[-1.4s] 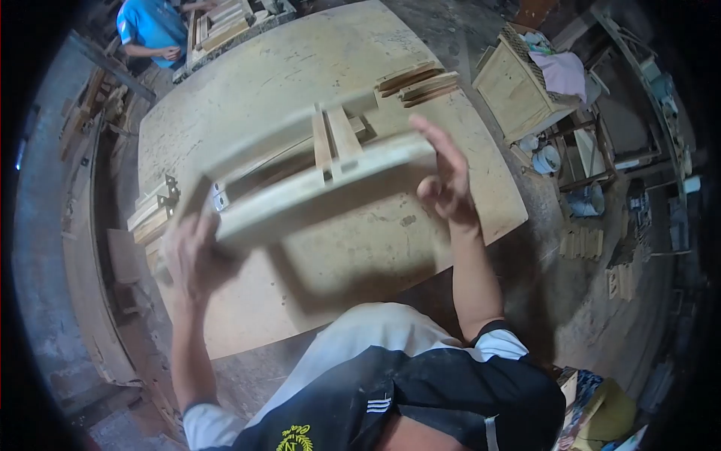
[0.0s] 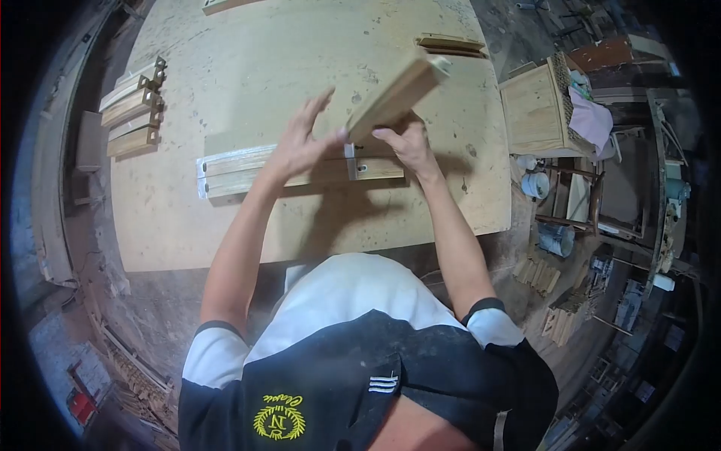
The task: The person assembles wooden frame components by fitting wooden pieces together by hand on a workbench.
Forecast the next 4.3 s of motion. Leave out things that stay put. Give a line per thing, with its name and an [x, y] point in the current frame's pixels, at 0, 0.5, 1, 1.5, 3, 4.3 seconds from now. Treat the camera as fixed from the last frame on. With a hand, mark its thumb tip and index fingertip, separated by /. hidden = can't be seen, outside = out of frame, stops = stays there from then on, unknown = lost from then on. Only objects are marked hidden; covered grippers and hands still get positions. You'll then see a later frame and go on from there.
short wooden crosspiece with tenons: [394, 99] [371, 125] [361, 136] stops
short wooden crosspiece with tenons: [133, 141] [133, 141] [133, 141] [122, 148] [175, 124] [158, 152]
left hand: [349, 136]/[329, 90] [394, 106]/[379, 101] [306, 109]/[271, 79] [137, 141]/[112, 153] [119, 174]/[146, 147] [179, 139]/[163, 139]
right hand: [378, 131]/[381, 108] [371, 151]/[369, 134] [413, 167]/[422, 153] [396, 212]/[404, 204] [162, 138]/[174, 115] [336, 198]/[338, 188]

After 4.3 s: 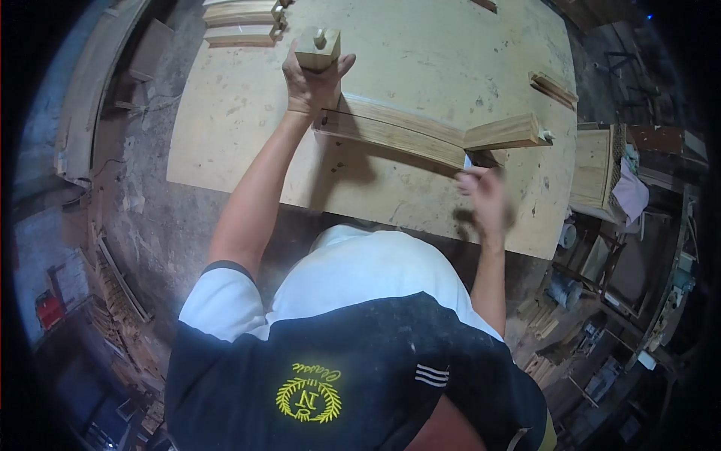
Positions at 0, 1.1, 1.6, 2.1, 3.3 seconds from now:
short wooden crosspiece with tenons: [318, 56] [426, 73] [426, 73] [426, 73] [402, 108]
long wooden rail with mortises: [397, 142] [456, 59] [453, 97] [455, 80] [459, 91]
left hand: [349, 57]/[324, 48] [276, 6]/[288, 4] [302, 20]/[312, 7] [389, 11]/outside [521, 84]/[493, 48]
right hand: [467, 179]/[468, 172] [612, 150]/[615, 140] [593, 140]/[592, 131] [598, 147]/[601, 136] [500, 175]/[531, 170]

